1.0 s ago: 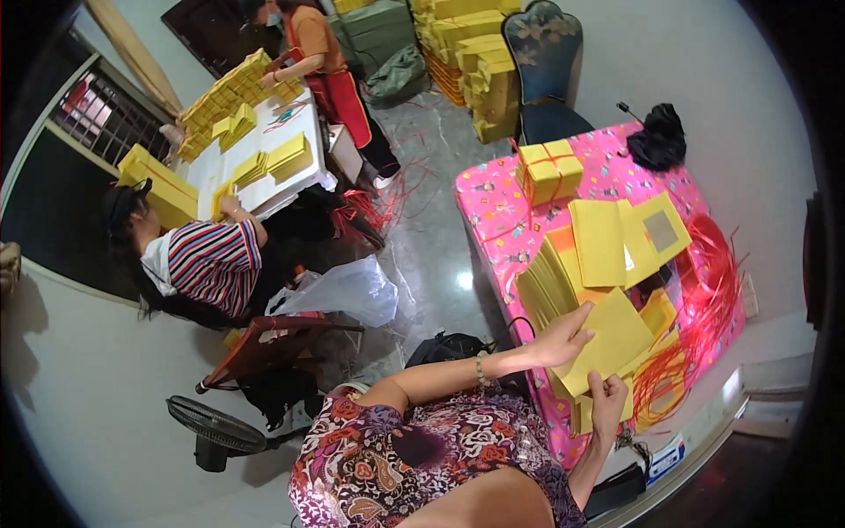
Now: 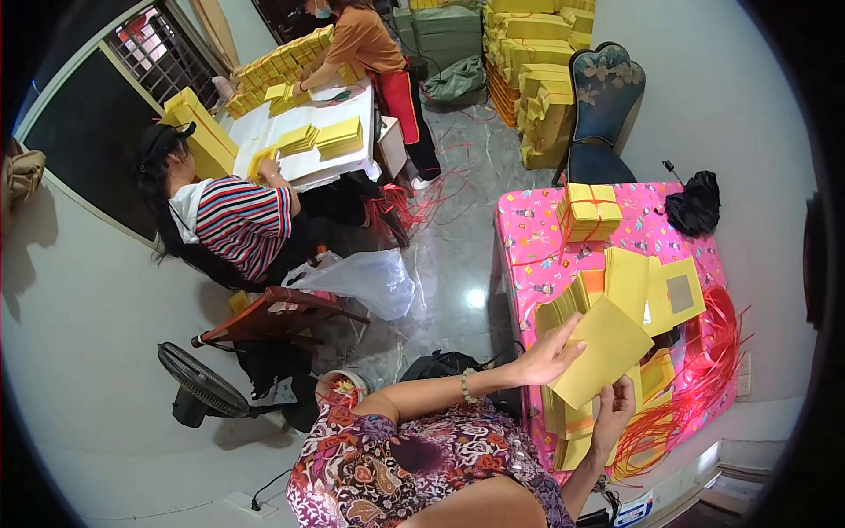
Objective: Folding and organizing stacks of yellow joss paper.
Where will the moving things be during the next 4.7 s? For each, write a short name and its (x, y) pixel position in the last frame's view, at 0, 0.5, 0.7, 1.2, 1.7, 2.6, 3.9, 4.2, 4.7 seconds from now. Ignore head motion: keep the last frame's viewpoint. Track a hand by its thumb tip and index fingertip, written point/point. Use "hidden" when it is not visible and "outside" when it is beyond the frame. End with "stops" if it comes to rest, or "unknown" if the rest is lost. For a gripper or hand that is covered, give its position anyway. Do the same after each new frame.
folded yellow joss paper: (601, 350) (597, 367) (595, 372) (591, 382) (617, 401) (585, 438) (588, 440) (586, 440) (601, 439)
left hand: (584, 345)/(577, 311) (585, 357)/(587, 341) (586, 362)/(588, 346) (584, 371)/(590, 354) (600, 390)/(609, 365) (581, 403)/(590, 398) (535, 446)/(564, 445) (532, 448)/(562, 447) (573, 452)/(594, 445)
right hand: (606, 383)/(609, 377) (625, 381)/(618, 381) (626, 382)/(619, 380) (631, 388)/(622, 391) (612, 423)/(623, 410) (583, 451)/(580, 451) (574, 447)/(596, 455) (572, 447)/(594, 454) (614, 445)/(623, 439)

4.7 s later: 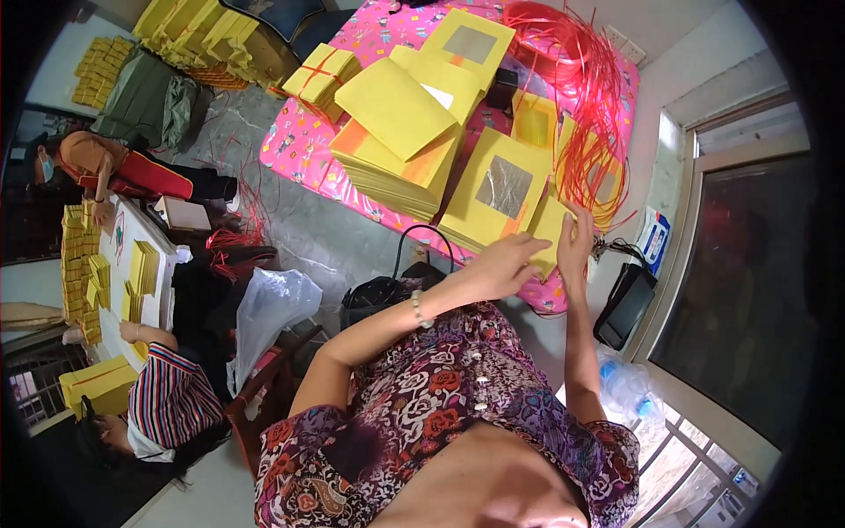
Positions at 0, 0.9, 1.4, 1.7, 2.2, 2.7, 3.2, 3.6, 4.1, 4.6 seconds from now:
folded yellow joss paper: (549, 230) (572, 237) stops
folded yellow joss paper: (396, 108) (394, 110) (313, 145) (295, 192) (333, 172) stops
yellow joss paper sheets with silver foil: (434, 100) (434, 100) (434, 100) (434, 100) (434, 100) (445, 126) (428, 117) (439, 118) (456, 123) (468, 120)
left hand: (534, 271)/(547, 244) (428, 180)/(406, 152) (326, 160)/(308, 137) (293, 201)/(283, 190) (334, 179)/(321, 171) (352, 158)/(347, 137) (356, 157)/(357, 141) (370, 153)/(371, 142) (393, 156)/(388, 151) (440, 149)/(449, 133)
right hand: (572, 216)/(575, 203) (428, 116)/(445, 102) (369, 152)/(370, 145) (485, 164)/(484, 158) (456, 199)/(467, 174) (450, 198)/(460, 184) (431, 176)/(436, 175) (445, 171)/(449, 174) (470, 176)/(470, 181) (494, 161)/(496, 154)

